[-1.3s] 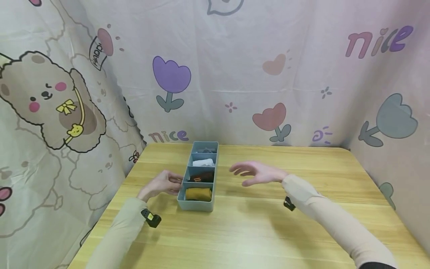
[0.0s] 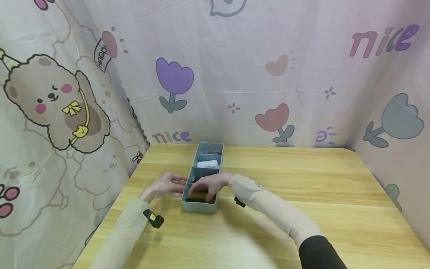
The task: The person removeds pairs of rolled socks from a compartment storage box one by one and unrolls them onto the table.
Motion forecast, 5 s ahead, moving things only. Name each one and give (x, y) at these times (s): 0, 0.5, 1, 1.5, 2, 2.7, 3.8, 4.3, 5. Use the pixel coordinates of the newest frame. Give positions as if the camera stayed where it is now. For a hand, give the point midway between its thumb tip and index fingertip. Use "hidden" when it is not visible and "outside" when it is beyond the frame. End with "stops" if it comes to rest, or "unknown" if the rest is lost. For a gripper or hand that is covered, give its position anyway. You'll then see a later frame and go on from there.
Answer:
mustard yellow sock with striped cuff: (200, 197) (198, 197) (198, 197) (198, 195) (201, 189) (230, 179) (248, 182) (250, 183) (252, 187)
mustard yellow sock with striped cuff: (200, 197) (198, 197) (198, 197) (198, 195) (201, 189) (230, 179) (248, 182) (250, 183) (252, 187)
left hand: (182, 186) (182, 186) (182, 186) (182, 186) (182, 186) (180, 185) (233, 177) (238, 183) (240, 189)
right hand: (193, 201) (192, 202) (192, 202) (192, 200) (195, 189) (224, 177) (247, 180) (250, 181) (248, 183)

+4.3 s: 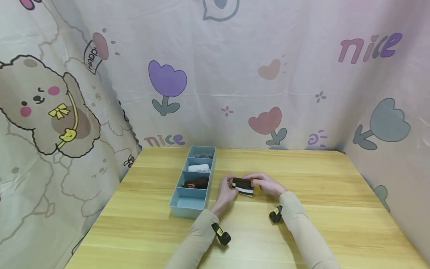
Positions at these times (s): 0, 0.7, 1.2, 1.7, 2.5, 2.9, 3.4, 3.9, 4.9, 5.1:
left hand: (232, 186) (234, 193) (233, 196) (234, 195) (234, 197) (235, 194) (235, 196) stops
right hand: (244, 184) (242, 186) (241, 185) (240, 178) (240, 176) (241, 176) (241, 172) (241, 175) (241, 171) (241, 169)

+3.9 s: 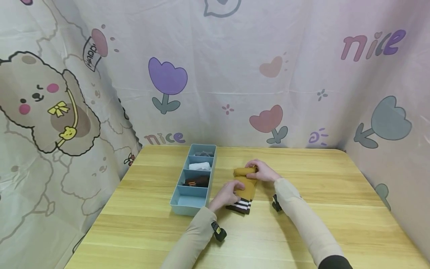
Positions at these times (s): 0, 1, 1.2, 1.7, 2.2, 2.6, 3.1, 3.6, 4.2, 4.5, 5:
right hand: (242, 173) (242, 169) (242, 167) (243, 165) (245, 163) (246, 163) (248, 157) (243, 160) (242, 163) (247, 164) (254, 168)

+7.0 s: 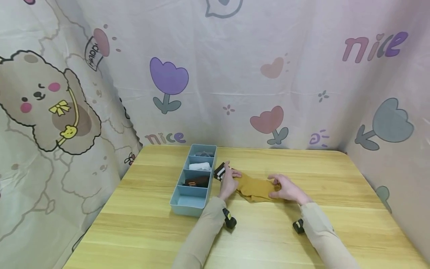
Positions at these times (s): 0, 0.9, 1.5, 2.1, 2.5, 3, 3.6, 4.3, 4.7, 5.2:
mustard yellow sock with striped cuff: (252, 186) (250, 184) (248, 182) (248, 182) (247, 182) (246, 181) (241, 178) (243, 171) (251, 163) (259, 175)
mustard yellow sock with striped cuff: (251, 191) (248, 191) (245, 190) stops
left hand: (229, 172) (233, 174) (229, 169) (232, 170) (229, 169) (230, 173) (226, 167) (226, 159) (239, 153) (247, 166)
right hand: (265, 189) (267, 192) (267, 195) (265, 196) (263, 196) (259, 196) (251, 196) (251, 188) (262, 180) (276, 189)

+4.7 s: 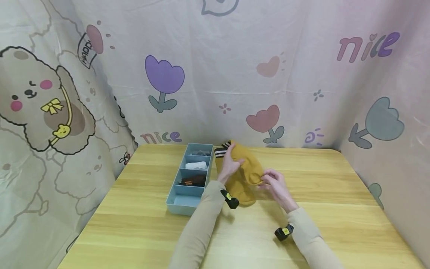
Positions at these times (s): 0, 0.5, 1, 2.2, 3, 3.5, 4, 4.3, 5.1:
mustard yellow sock with striped cuff: (248, 162) (255, 172) (253, 174) (251, 170) stops
mustard yellow sock with striped cuff: (236, 185) (236, 185) (236, 185) (229, 175) (229, 176) (232, 178) stops
left hand: (235, 152) (243, 165) (240, 170) (241, 170) (232, 166) (224, 162) (220, 161) (221, 162) (225, 158)
right hand: (258, 178) (273, 187) (269, 185) (257, 191) (253, 190) (245, 195) (244, 200) (244, 202) (245, 196)

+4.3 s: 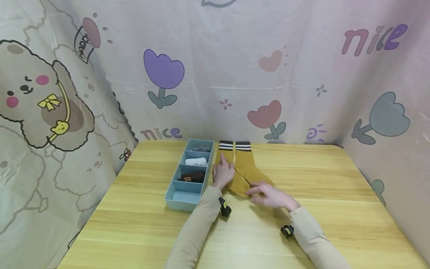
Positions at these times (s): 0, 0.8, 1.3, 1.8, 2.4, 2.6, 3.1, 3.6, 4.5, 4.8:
left hand: (222, 159) (226, 155) (232, 153) (212, 155) (171, 169) (170, 174) (171, 180) stops
right hand: (245, 199) (246, 193) (248, 185) (247, 181) (223, 177) (212, 174) (187, 173) (182, 180) (181, 178) (182, 172)

